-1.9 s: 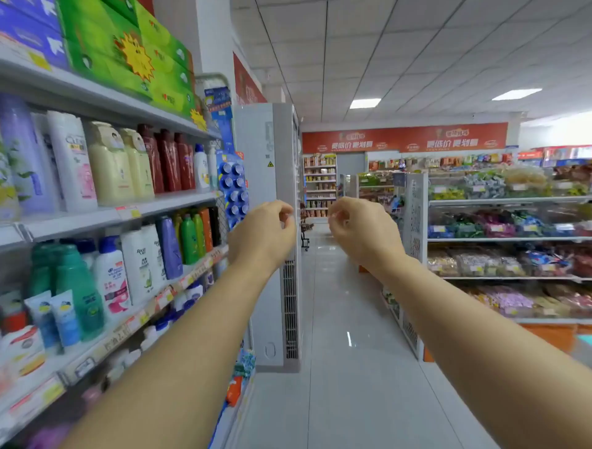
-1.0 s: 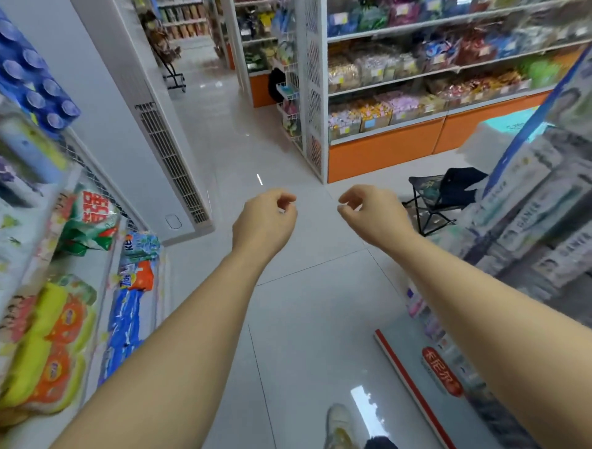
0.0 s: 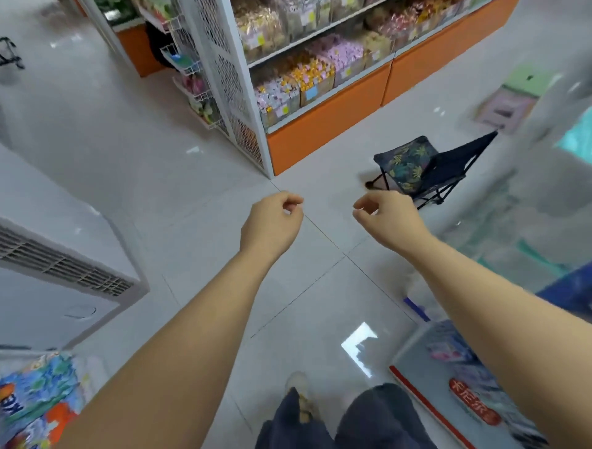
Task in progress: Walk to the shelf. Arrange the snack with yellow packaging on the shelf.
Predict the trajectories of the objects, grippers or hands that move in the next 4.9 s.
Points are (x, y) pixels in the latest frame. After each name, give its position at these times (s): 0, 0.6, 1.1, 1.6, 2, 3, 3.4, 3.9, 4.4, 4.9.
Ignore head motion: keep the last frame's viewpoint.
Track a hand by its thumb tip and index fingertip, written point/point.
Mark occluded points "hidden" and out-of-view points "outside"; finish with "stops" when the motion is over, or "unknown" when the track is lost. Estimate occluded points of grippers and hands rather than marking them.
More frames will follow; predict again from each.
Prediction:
yellow snack packet: hidden hidden hidden hidden hidden hidden (334, 62) (333, 63) (339, 51) (327, 63)
left hand: (296, 203)/(304, 199) (331, 82)/(337, 82) (340, 29)/(345, 31) (370, 6)/(374, 9) outside (339, 22)/(340, 23) (326, 66)/(322, 67) (325, 71)/(321, 72) (325, 70)/(322, 67) (327, 67)/(321, 56)
right hand: (357, 208)/(354, 206) (362, 92)/(360, 95) (370, 40)/(367, 44) (393, 9)/(391, 13) outside (358, 14)/(354, 18) (336, 58)/(333, 59) (332, 62)/(333, 64) (337, 44)/(334, 46) (329, 66)/(324, 66)

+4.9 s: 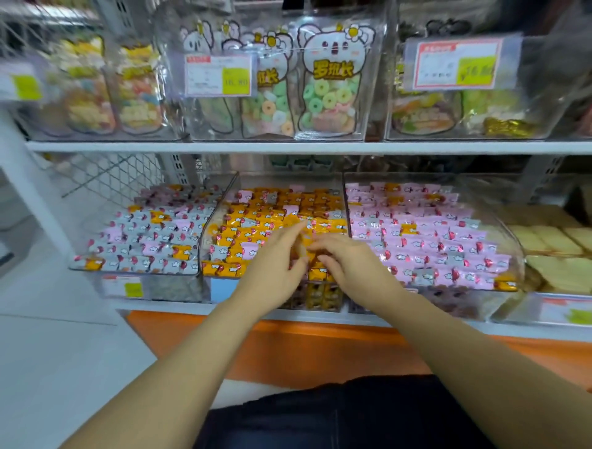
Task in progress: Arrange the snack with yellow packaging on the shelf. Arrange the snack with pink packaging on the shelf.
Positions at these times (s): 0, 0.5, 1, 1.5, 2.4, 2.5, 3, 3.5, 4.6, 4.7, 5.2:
yellow snack packet: (302, 244) (308, 226) (290, 217) (294, 218) (251, 217) stops
yellow snack packet: (408, 229) (408, 229) (405, 231) (384, 206) (309, 209) stops
pink snack packet: (318, 242) (318, 242) (318, 242) (318, 242) (318, 242) (318, 242) (315, 232) (318, 229) (439, 220) (436, 219) (429, 211)
left hand: (308, 253)/(308, 215) (313, 246)/(312, 227) (296, 235)/(296, 217) (307, 241)/(302, 224) (268, 239)/(270, 228) (282, 241)/(286, 228) (316, 256)/(321, 227) (323, 236)/(310, 205) (403, 238)/(409, 235) (401, 239)/(406, 239) (443, 237)/(454, 215)
right hand: (320, 255)/(306, 245) (417, 228)/(403, 214) (418, 224)/(411, 231) (405, 211)/(398, 206) (313, 238)/(310, 230) (314, 233)/(314, 239) (320, 219)/(317, 225) (319, 211)/(317, 216) (436, 238)/(432, 223) (437, 237)/(429, 221) (492, 235)/(478, 225)

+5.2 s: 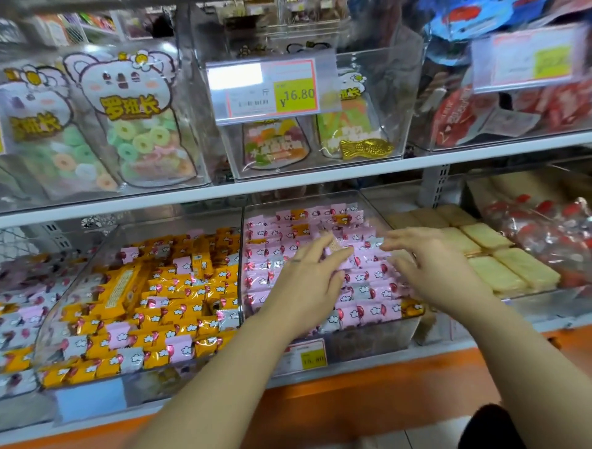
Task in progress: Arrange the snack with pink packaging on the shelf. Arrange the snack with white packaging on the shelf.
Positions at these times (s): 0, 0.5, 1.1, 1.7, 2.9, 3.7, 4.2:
pink snack packet: (326, 241) (324, 241) (331, 255) (389, 250) hidden hidden (386, 245)
white snack packet: (376, 243) (381, 239) (386, 227) (411, 223) outside (36, 300) (36, 303)
left hand: (341, 268)/(351, 241) (337, 270)/(348, 248) (338, 266)/(346, 244) (386, 270)/(401, 237) outside (44, 314)/(36, 279) (106, 294)/(124, 276)
right hand: (390, 256)/(377, 247) (386, 242)/(375, 236) (401, 209)/(395, 211) (423, 234)/(423, 234) (31, 336)/(8, 320) (56, 330)/(12, 313) (149, 317)/(140, 307)

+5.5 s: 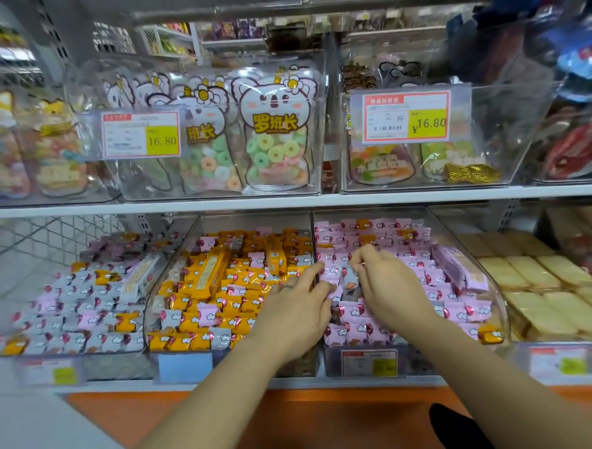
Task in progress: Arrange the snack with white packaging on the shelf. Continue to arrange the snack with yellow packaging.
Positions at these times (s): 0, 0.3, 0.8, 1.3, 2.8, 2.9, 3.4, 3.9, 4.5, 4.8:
white snack packet: (350, 278) (353, 275) (244, 271) (88, 277) (113, 288) stops
white snack packet: (304, 316) (304, 316) (304, 316) (304, 316) (304, 316) (300, 316) (288, 284) (175, 281) (97, 270) (124, 270)
left hand: (331, 295)/(333, 280) (332, 295)/(335, 277) (238, 268)/(257, 258) (103, 290)/(89, 265) (286, 308)/(292, 297) (286, 309)/(292, 300) (280, 306)/(289, 293) (175, 280)/(177, 259) (78, 269)/(86, 257) (118, 269)/(120, 256)
right hand: (359, 263)/(356, 267) (362, 253)/(357, 260) (265, 308)/(265, 311) (150, 313)/(135, 295) (296, 304)/(299, 300) (300, 298)/(303, 302) (290, 253)/(286, 254) (184, 315)/(183, 316) (150, 320)/(136, 298) (152, 317)/(136, 294)

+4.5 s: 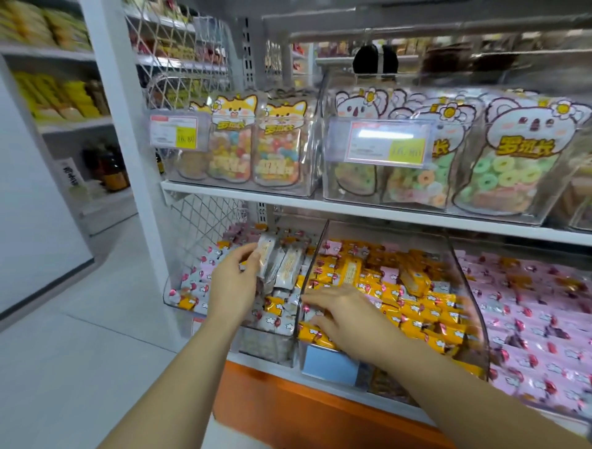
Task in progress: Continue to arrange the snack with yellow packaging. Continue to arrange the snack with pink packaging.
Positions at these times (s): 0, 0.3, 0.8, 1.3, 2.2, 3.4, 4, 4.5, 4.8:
white snack packet: (265, 254) (280, 258) stops
white snack packet: (370, 347) (370, 347) (370, 347) (370, 348) (325, 280) (257, 270) stops
pink snack packet: (413, 359) (413, 359) (413, 359) (413, 359) (413, 359) (413, 359) (415, 357) (457, 311) (521, 310)
left hand: (255, 249)/(255, 240) (279, 256)/(275, 245) (324, 299)/(337, 294) (352, 340)/(357, 330) (313, 311)/(310, 274) (300, 305)/(310, 299) (386, 358)/(395, 325) (393, 330)/(400, 315) (467, 329)/(475, 319)
right hand: (309, 310)/(295, 287) (310, 308)/(295, 283) (366, 311)/(358, 307) (369, 328)/(376, 334) (354, 284)/(353, 255) (380, 309)/(367, 296) (408, 343)/(423, 353) (478, 292)/(480, 298) (553, 332)/(557, 339)

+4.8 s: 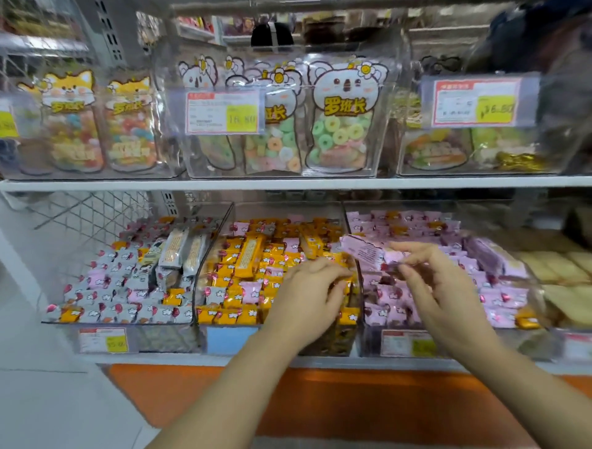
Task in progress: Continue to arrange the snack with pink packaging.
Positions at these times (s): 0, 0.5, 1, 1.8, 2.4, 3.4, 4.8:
pink snack packet: (371, 252) (464, 250) (493, 256) (484, 262) (482, 257) stops
yellow snack packet: (527, 319) (527, 319) (527, 319) (529, 319) (531, 319) (570, 281) (332, 276)
left hand: (343, 278)/(352, 269) (398, 282)/(404, 276) (448, 280)/(451, 274) (474, 270)/(488, 238) (491, 275)/(488, 247) (496, 300)/(514, 256) (336, 282)/(340, 262)
right hand: (398, 265)/(397, 270) (506, 255)/(502, 256) (540, 256)/(527, 258) (501, 298)/(502, 295) (526, 314)/(533, 315) outside (399, 273)/(385, 262)

